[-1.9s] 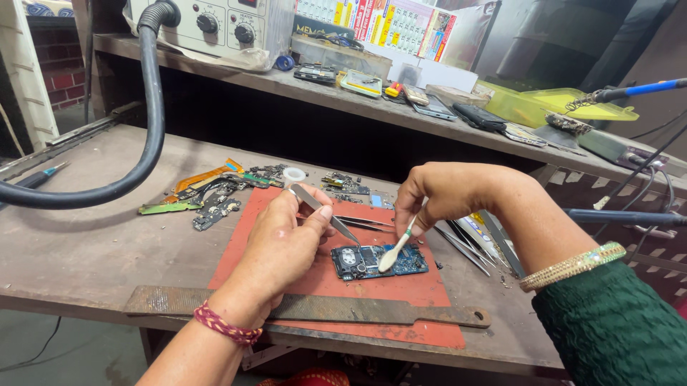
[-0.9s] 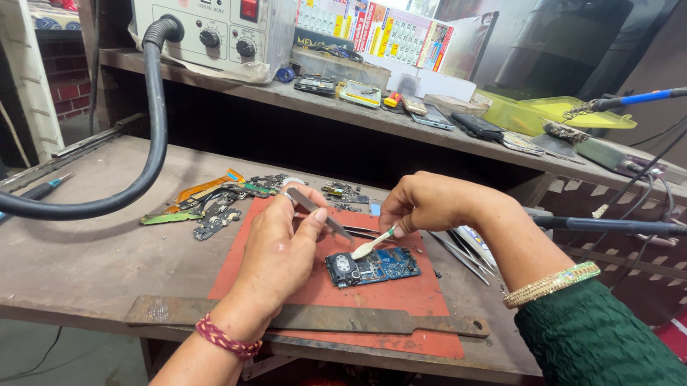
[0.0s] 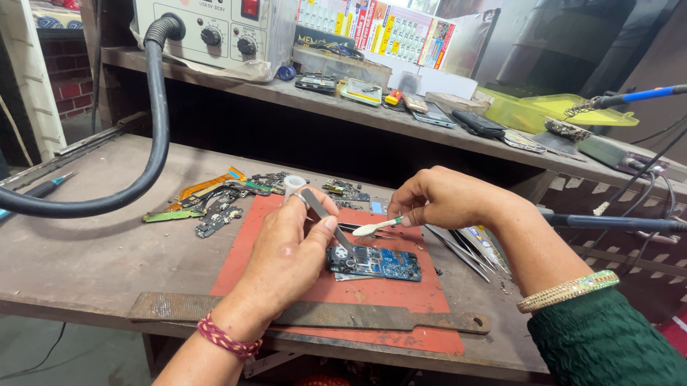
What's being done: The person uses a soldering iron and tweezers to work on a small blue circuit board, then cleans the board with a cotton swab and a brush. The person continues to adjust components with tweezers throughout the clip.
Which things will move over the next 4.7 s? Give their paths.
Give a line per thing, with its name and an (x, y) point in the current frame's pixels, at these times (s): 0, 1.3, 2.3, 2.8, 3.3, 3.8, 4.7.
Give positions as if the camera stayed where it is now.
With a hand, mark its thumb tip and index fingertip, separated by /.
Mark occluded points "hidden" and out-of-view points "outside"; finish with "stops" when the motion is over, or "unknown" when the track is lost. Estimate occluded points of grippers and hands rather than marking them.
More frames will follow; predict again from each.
white and green toothbrush: (397, 221) (393, 231) (389, 225) (394, 230) (395, 230) (390, 233) (394, 236)
silver tweezers: (327, 220) (330, 227) (340, 234) (333, 235) (327, 238) (324, 237) (333, 237)
left hand: (333, 218)/(334, 214) (334, 221)/(335, 218) (343, 233)/(343, 234) (333, 232)/(330, 217) (337, 227)/(324, 192) (317, 225)/(326, 191) (332, 230)/(343, 197)
right hand: (401, 227)/(390, 220) (400, 236)/(390, 232) (397, 228)/(381, 223) (401, 234)/(384, 228) (401, 236)/(387, 230) (396, 238)/(379, 229) (399, 241)/(381, 232)

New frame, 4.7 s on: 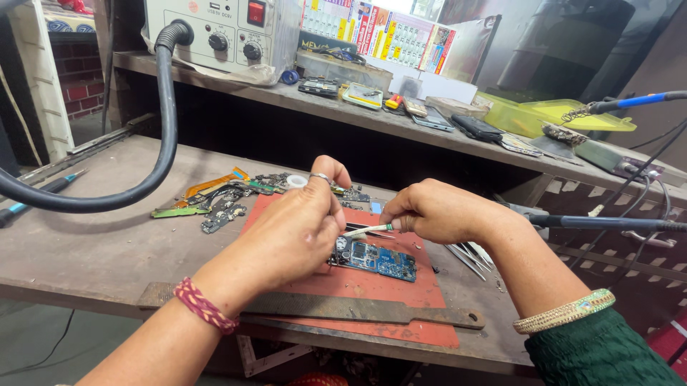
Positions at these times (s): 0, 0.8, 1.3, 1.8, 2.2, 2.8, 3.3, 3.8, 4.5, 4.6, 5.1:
white and green toothbrush: (389, 227) (391, 229) (400, 227) (395, 224) (405, 225) (401, 226) (399, 229) (400, 230) (400, 234) (399, 238) (395, 237)
silver tweezers: (332, 225) (341, 228) (345, 216) (339, 216) (323, 191) (313, 192) (319, 198) (320, 202) (311, 204) stops
left hand: (331, 219)/(341, 189) (333, 221)/(347, 188) (343, 204)/(346, 171) (337, 213)/(345, 182) (319, 186)/(314, 148) (309, 186)/(298, 156) (316, 192)/(309, 160) (320, 194)/(309, 165) (310, 198)/(300, 168) (310, 198)/(299, 168) (308, 200)/(297, 174)
right hand: (393, 232)/(377, 224) (397, 234)/(381, 226) (407, 231)/(393, 223) (402, 228)/(390, 220) (412, 227)/(397, 220) (408, 232)/(392, 223) (408, 231)/(391, 224) (409, 234)/(392, 225) (407, 241)/(393, 234) (403, 248)/(387, 239) (402, 243)/(384, 237)

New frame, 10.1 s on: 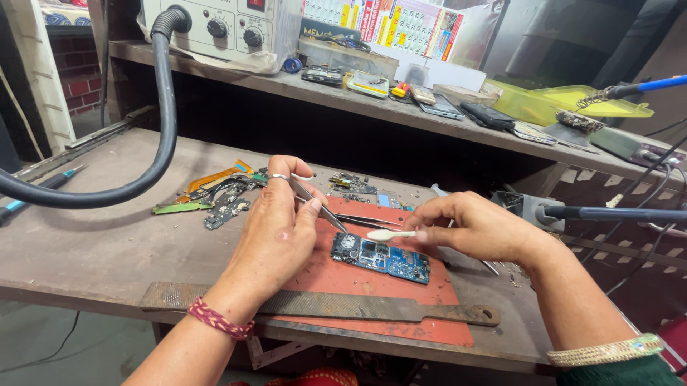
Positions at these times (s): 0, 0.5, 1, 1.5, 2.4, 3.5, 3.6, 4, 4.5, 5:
white and green toothbrush: (415, 234) (413, 243) (412, 243) (416, 241) (416, 231) (424, 249) (424, 249) (434, 207) (447, 233) (450, 248)
right hand: (418, 239)/(401, 232) (410, 248)/(405, 249) (411, 246)/(401, 241) (415, 245)/(403, 240) (415, 234)/(406, 236) (422, 255)/(417, 259) (422, 254)/(417, 258) (433, 210)/(427, 203) (439, 232)/(437, 206) (444, 227)/(443, 208)

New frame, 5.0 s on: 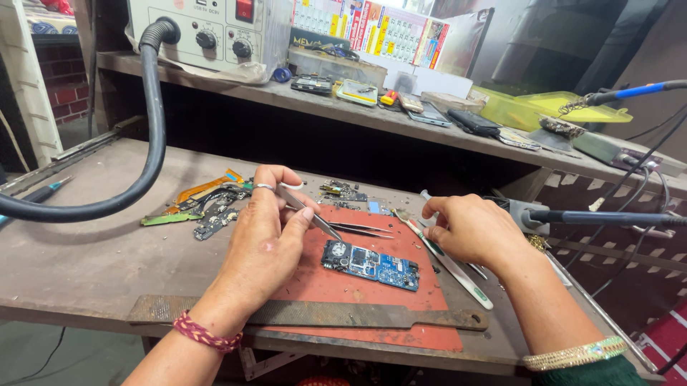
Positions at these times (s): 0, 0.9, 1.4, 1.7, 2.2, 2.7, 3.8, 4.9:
silver tweezers: (311, 214) (291, 204) (293, 208) (295, 209) (292, 211) (297, 209) (295, 212) (291, 208)
black tweezers: (357, 228) (337, 224) (348, 193) (359, 184) (339, 191) (367, 187) (357, 187) (387, 164)
left hand: (306, 208)/(294, 182) (287, 200)/(272, 176) (288, 205)/(276, 176) (289, 208)/(279, 178) (288, 208)/(275, 180) (296, 209)/(282, 181) (289, 210)/(278, 181) (288, 204)/(276, 173)
right hand: (429, 235)/(428, 217) (347, 232)/(346, 225) (357, 205)/(359, 196) (361, 197)/(355, 182) (340, 207)/(339, 200) (370, 201)/(373, 190) (358, 203)/(364, 190) (387, 183)/(393, 179)

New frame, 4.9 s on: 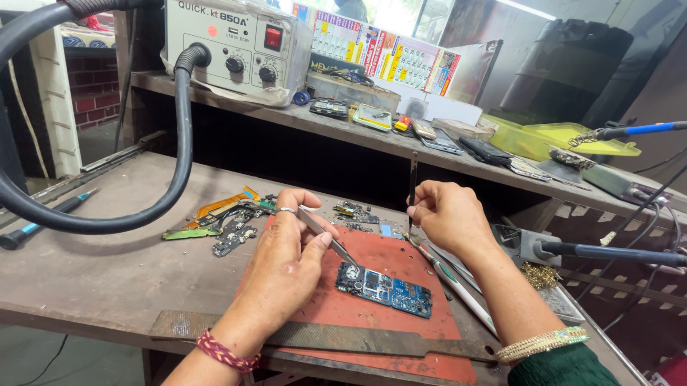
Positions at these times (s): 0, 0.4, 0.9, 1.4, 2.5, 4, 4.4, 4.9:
black tweezers: (412, 195) (422, 207) (425, 206) (417, 192) (416, 197) (415, 188) (421, 185) (420, 218)
right hand: (411, 213)/(417, 210) (423, 223)/(428, 216) (426, 223)/(432, 218) (413, 205)/(417, 202) (413, 210)/(416, 209) (411, 203)/(413, 199) (410, 200)/(406, 195) (406, 229)/(404, 223)

